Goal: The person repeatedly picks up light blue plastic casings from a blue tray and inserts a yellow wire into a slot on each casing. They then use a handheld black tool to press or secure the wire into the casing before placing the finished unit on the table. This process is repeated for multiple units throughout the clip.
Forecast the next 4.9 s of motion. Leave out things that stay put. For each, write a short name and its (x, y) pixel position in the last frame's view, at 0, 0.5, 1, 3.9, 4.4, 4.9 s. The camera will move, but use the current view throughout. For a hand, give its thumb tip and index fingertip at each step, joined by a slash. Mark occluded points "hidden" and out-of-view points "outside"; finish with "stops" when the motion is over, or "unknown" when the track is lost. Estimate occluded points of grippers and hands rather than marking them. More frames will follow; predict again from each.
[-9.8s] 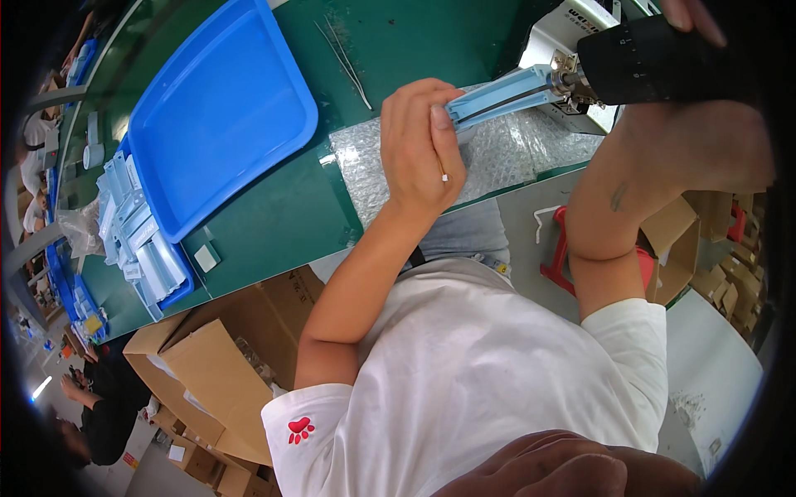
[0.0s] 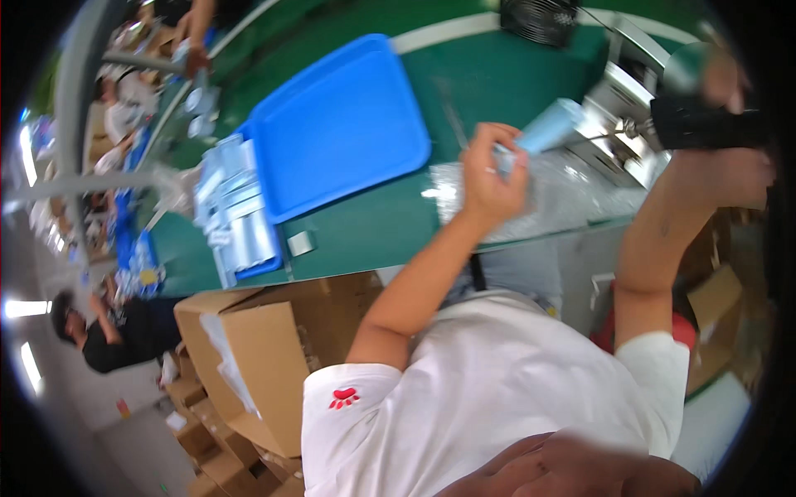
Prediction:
black electric screwdriver: hidden hidden (643, 98) hidden (664, 115) (751, 170)
light blue plastic casing: (542, 132) (532, 133) (548, 141) (552, 147) (551, 150) (403, 3)
left hand: (512, 145)/(509, 144) (500, 142)/(506, 138) (508, 146)/(522, 142) (509, 152)/(513, 147) (509, 152)/(513, 147) (378, 11)/(380, 12)

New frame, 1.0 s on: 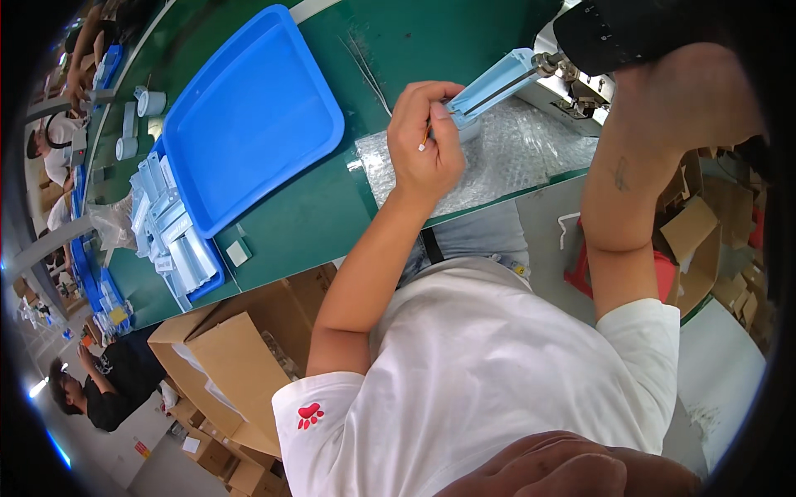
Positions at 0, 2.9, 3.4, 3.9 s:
black electric screwdriver: (622, 31) hidden (639, 53) hidden
light blue plastic casing: (488, 89) (493, 96) (493, 99) outside
left hand: (437, 102)/(455, 94) (440, 109)/(445, 101) (440, 109)/(445, 102) outside

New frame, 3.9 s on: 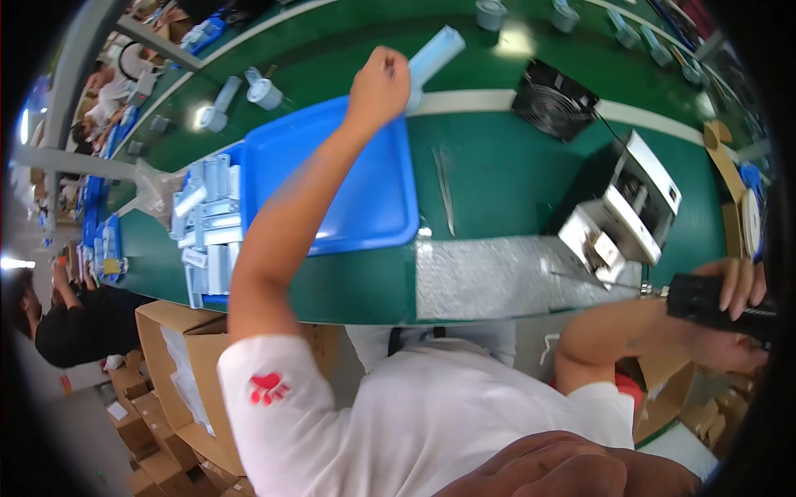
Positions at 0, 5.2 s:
left hand: (403, 62)/(403, 62) (492, 256)/(505, 242)

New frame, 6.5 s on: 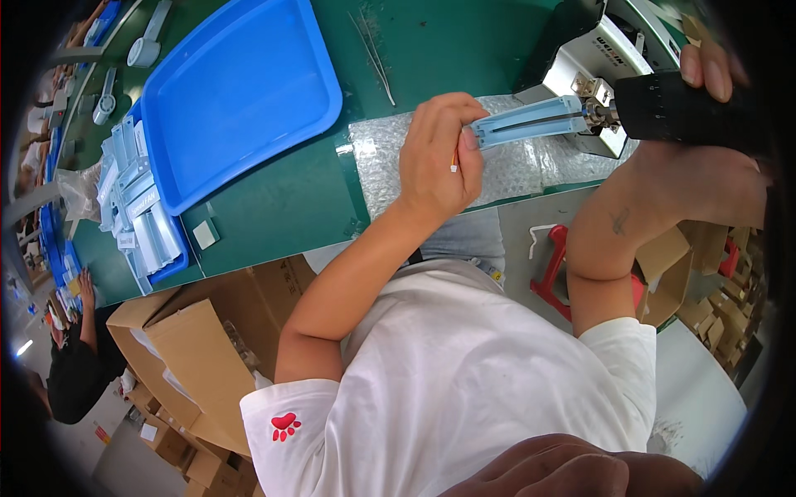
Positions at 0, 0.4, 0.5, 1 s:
light blue plastic casing: (522, 122) (527, 130) (527, 129) outside
left hand: (464, 127)/(477, 114) (471, 131)/(483, 120) (469, 127)/(482, 117) outside

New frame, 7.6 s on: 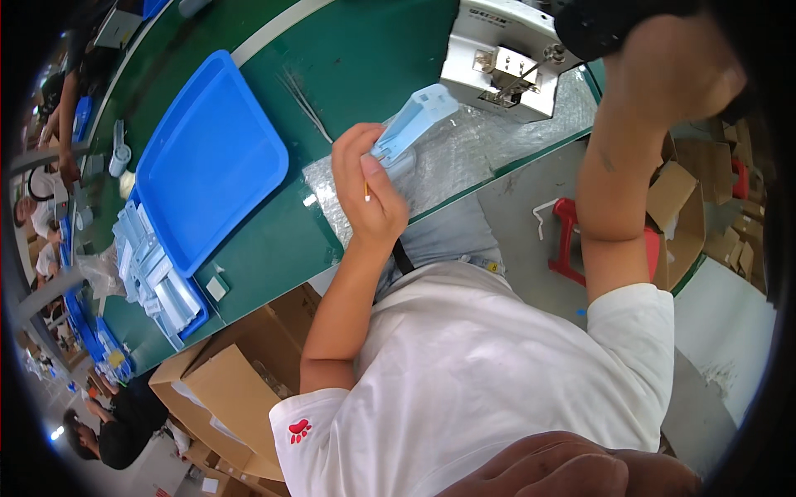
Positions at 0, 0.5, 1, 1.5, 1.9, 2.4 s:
black electric screwdriver: hidden (543, 42) (528, 47) (547, 50) (555, 53) (558, 43)
light blue plastic casing: (410, 124) (429, 122) stops

